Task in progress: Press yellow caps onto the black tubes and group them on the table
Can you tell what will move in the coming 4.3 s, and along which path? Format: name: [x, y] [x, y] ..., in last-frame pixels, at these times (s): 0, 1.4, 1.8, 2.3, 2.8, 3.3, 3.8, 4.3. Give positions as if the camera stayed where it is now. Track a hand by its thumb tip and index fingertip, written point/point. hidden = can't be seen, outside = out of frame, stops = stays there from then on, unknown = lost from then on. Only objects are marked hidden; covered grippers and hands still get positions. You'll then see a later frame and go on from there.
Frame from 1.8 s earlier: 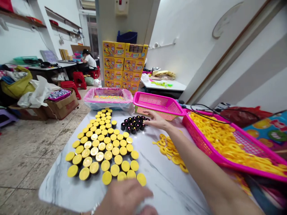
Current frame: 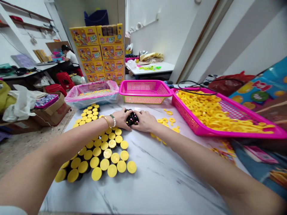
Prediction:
bunch of black tubes: [133, 120] [137, 121] [141, 128] [146, 153] [151, 152] stops
right hand: [132, 126]/[133, 113] [132, 125]/[133, 117] [136, 133]/[137, 124] [142, 163]/[139, 149] [140, 157]/[136, 135] [133, 127]/[132, 122] [138, 121]/[140, 121] [135, 112]/[132, 110]

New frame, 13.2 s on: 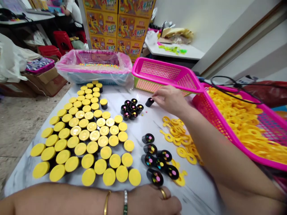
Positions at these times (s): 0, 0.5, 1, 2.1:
left hand: outside/[172, 214] outside outside unknown
right hand: [154, 99]/[152, 100] [136, 153]/[136, 157] [130, 151]/[133, 156] [152, 101]/[152, 102]

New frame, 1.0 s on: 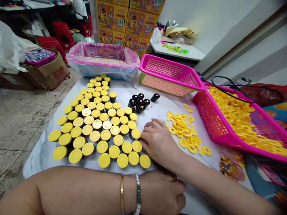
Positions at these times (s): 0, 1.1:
right hand: [139, 140]/[142, 144] [158, 96]/[158, 97]

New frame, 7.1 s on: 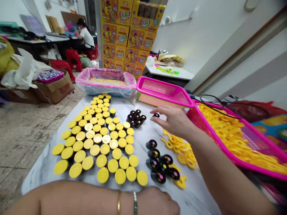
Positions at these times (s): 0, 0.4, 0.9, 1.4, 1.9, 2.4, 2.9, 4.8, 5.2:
black tube with colored beads: [159, 177] [159, 177] [159, 177] [159, 178] outside outside outside outside outside
yellow plastic cap: hidden hidden [181, 179] [188, 190] [200, 197] outside outside outside outside
left hand: outside outside outside [161, 189]/[151, 172] outside/[151, 208] outside/[131, 214] outside/[128, 211] unknown
right hand: [153, 118]/[150, 115] [181, 143]/[178, 140] [188, 189]/[188, 174] [186, 191]/[191, 185] [189, 201]/[199, 193] outside outside/[131, 212] [125, 213]/[134, 210] outside

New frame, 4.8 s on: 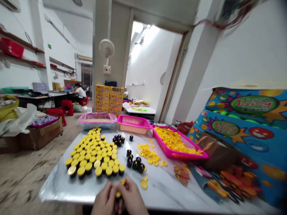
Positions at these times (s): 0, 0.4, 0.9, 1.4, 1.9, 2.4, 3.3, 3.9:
black tube with colored beads: [118, 196] [115, 200] [112, 196] [117, 197] [119, 190] [51, 183] [67, 167] [67, 167]
yellow plastic cap: [119, 192] [115, 194] [114, 192] [118, 195] [120, 186] [54, 179] [66, 165] [66, 165]
black tube with colored beads: [131, 138] [131, 138] [131, 138] [131, 138] [131, 138] [131, 138] [134, 138] [122, 187]
right hand: [115, 181]/[121, 188] [115, 191]/[118, 191] [115, 190]/[120, 182] [114, 186]/[122, 188] [119, 180]/[121, 184] unknown

